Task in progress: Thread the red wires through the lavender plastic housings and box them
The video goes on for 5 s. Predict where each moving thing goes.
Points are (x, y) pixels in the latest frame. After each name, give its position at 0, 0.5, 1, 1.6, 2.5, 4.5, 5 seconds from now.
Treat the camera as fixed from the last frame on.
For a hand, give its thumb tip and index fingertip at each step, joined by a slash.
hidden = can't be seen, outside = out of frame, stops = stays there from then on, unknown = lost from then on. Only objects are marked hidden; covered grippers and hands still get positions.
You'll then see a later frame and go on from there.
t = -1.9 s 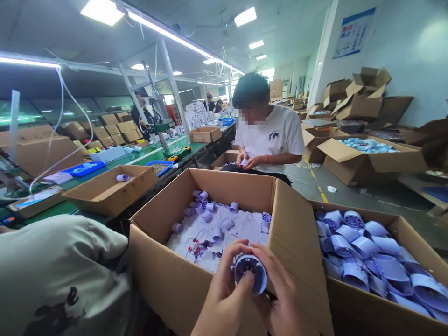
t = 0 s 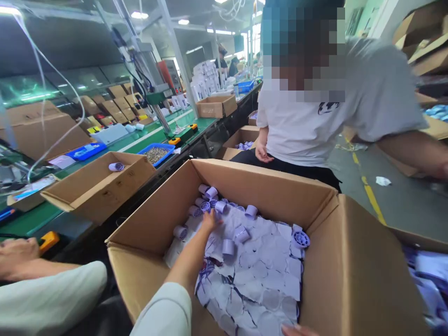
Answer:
lavender plastic housing: hidden hidden (209, 239) outside outside hidden hidden
left hand: (224, 224)/(221, 218) (219, 234)/(217, 232) (228, 230)/(221, 239) unknown

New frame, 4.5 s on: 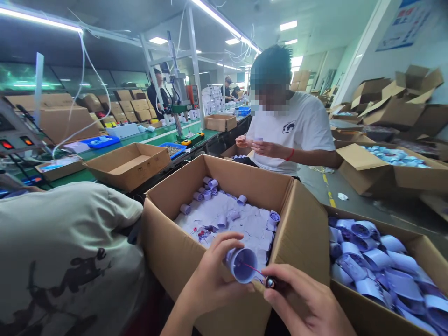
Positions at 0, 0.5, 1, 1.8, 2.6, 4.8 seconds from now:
lavender plastic housing: (242, 264) (250, 278) (251, 281) (258, 274) (281, 270) hidden
small motor with red wires: hidden hidden (254, 282) (256, 269) hidden hidden
left hand: (254, 289)/(245, 248) (260, 325)/(259, 259) (254, 325)/(254, 262) (260, 308)/(255, 259) (271, 276)/(275, 251) unknown

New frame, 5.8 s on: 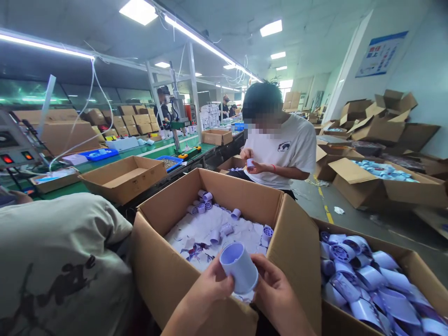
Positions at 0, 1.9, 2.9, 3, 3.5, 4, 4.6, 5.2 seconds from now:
lavender plastic housing: (239, 268) (240, 305) (253, 300) (256, 300) (268, 297) (265, 276) (290, 312) outside
small motor with red wires: hidden (264, 306) (252, 300) (253, 299) (249, 283) (246, 269) hidden hidden
left hand: (228, 276)/(244, 259) (250, 333)/(257, 284) (237, 311)/(258, 277) (238, 308)/(260, 275) (234, 296)/(263, 275) (244, 290)/(248, 251) (267, 302)/(263, 269) (290, 313)/(285, 291)
right hand: (254, 273)/(243, 264) (265, 313)/(255, 295) (261, 302)/(249, 298) (261, 300)/(249, 296) (260, 294)/(251, 267) (248, 297)/(248, 252) (274, 302)/(266, 275) (297, 319)/(290, 287)

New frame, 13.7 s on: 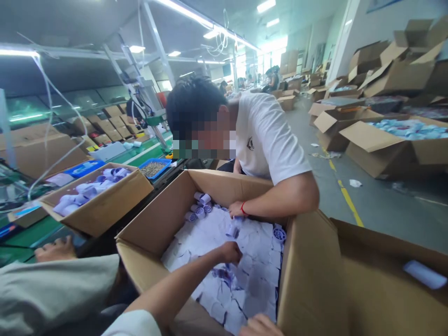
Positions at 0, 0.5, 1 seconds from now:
lavender plastic housing: (219, 257) (218, 269) (167, 245)
left hand: (247, 255)/(243, 260) (194, 271)/(195, 281) (142, 241)/(148, 243)
right hand: (230, 328)/(227, 315) (228, 283)/(221, 262) (190, 253)/(192, 245)

